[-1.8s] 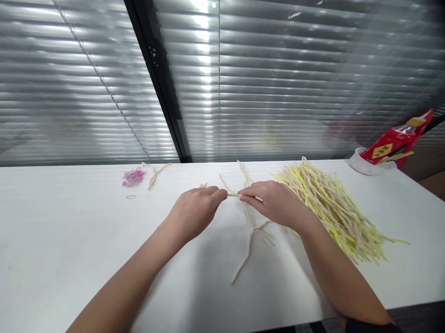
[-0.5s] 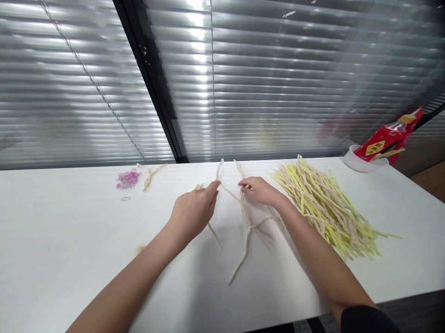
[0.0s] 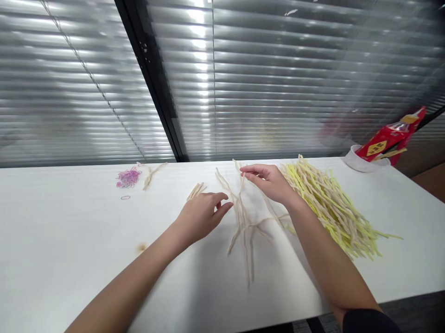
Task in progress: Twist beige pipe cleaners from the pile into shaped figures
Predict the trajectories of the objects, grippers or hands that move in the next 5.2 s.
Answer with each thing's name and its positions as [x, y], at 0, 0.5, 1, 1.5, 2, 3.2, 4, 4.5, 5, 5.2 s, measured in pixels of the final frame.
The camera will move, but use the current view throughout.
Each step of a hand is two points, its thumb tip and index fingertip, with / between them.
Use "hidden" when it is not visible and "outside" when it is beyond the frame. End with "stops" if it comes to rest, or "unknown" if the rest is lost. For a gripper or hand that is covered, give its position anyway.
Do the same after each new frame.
beige pipe cleaner: [244, 225] [235, 223] [234, 228] [228, 187] [208, 172] [207, 199] [209, 200] [208, 198] [210, 180] [209, 183]
left hand: [231, 203]/[229, 202] [240, 212]/[239, 218] [238, 218]/[241, 218] [228, 194]/[227, 199] [204, 170]/[203, 176] [192, 168]/[191, 171] [194, 169]/[191, 172] [195, 167]/[196, 166] [203, 172]/[210, 165] [204, 173]/[210, 168]
right hand: [246, 174]/[240, 171] [249, 174]/[241, 161] [255, 170]/[250, 154] [267, 160]/[264, 155] [246, 185]/[246, 188] [217, 210]/[220, 214] [218, 209]/[212, 213] [219, 206]/[214, 214] [220, 196]/[219, 207] [219, 199]/[215, 205]

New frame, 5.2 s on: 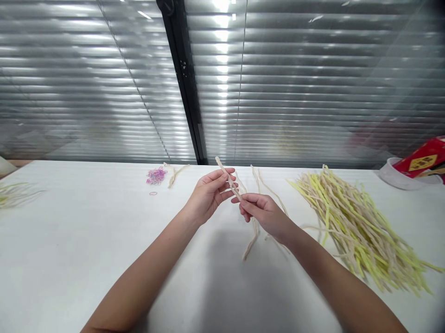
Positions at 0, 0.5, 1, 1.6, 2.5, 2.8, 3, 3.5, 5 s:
beige pipe cleaner: [232, 185] [231, 185] [230, 185] [230, 185] [236, 192] [243, 202] [243, 204] [240, 211] [240, 194]
left hand: [228, 175]/[233, 171] [226, 174]/[228, 173] [224, 175]/[225, 172] [223, 174]/[224, 171] [233, 181]/[237, 179] [241, 187]/[245, 186] [242, 190]/[248, 191] [241, 188]/[246, 193] [242, 186]/[245, 198]
right hand: [241, 201]/[236, 207] [244, 202]/[239, 193] [245, 200]/[243, 191] [248, 199]/[244, 195] [245, 206]/[242, 195] [242, 210]/[235, 198] [243, 209]/[235, 201] [242, 217]/[238, 213] [239, 203]/[244, 208]

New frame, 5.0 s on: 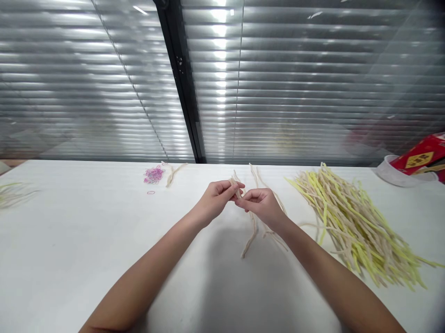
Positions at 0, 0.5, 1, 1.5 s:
beige pipe cleaner: [238, 192] [237, 190] [238, 193] [230, 186]
left hand: [240, 185]/[243, 196] [238, 183]/[242, 190] [240, 187]/[238, 203] [236, 178]/[238, 189]
right hand: [237, 202]/[242, 206] [240, 199]/[238, 194] [238, 202]/[237, 204] [237, 201]/[235, 194]

